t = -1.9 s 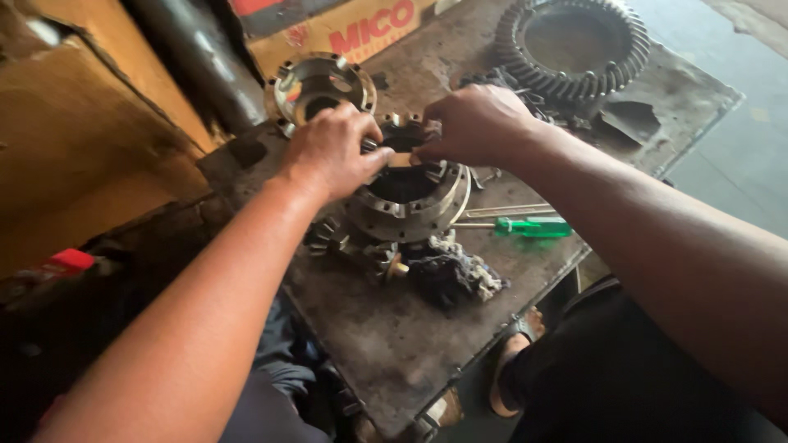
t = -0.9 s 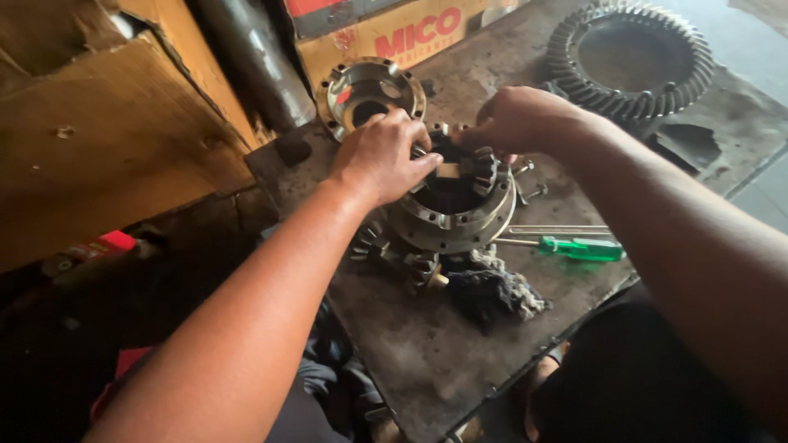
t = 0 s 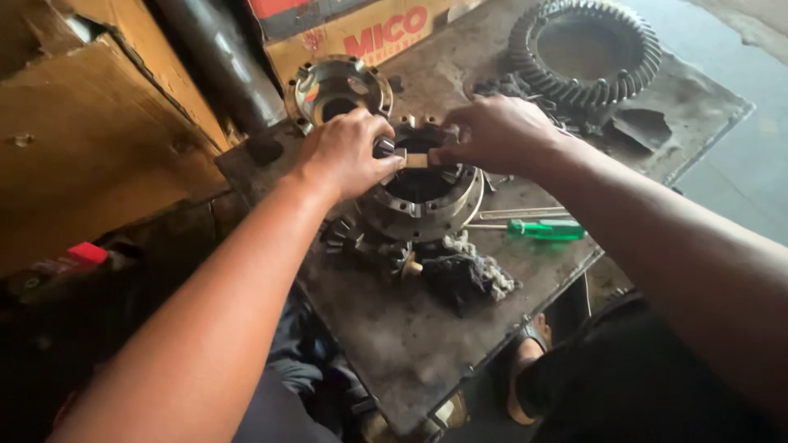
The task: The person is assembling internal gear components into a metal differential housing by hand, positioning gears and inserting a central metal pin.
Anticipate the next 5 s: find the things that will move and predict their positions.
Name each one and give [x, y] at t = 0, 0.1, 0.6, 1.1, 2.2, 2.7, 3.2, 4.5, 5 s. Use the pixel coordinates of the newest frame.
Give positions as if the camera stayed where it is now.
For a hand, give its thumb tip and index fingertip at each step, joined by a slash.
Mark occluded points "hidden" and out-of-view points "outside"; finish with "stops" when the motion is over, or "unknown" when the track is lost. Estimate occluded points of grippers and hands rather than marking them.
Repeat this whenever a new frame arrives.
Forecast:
right hand: [433, 166]/[444, 138] [432, 162]/[443, 136] [454, 186]/[453, 133] [446, 178]/[445, 124] [437, 151]/[453, 142] [433, 144]/[454, 142] [434, 140]/[451, 134] [436, 139]/[459, 142] [433, 141]/[457, 141]

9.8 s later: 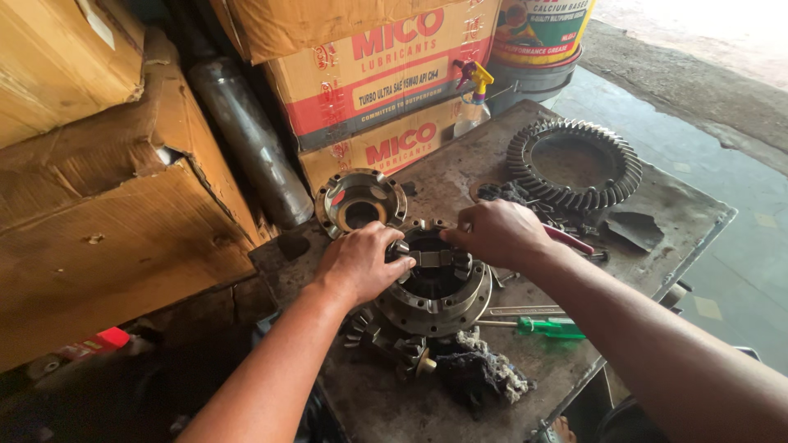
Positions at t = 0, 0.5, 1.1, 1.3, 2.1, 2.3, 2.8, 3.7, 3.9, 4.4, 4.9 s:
right hand: [441, 238]/[465, 237] [438, 242]/[460, 235] [439, 242]/[463, 236] [435, 242]/[456, 241] [435, 239]/[459, 238] [438, 235]/[465, 234] [439, 239]/[463, 237] [429, 247]/[451, 245] [436, 242]/[457, 238] [431, 240]/[452, 237] [431, 247]/[453, 244]

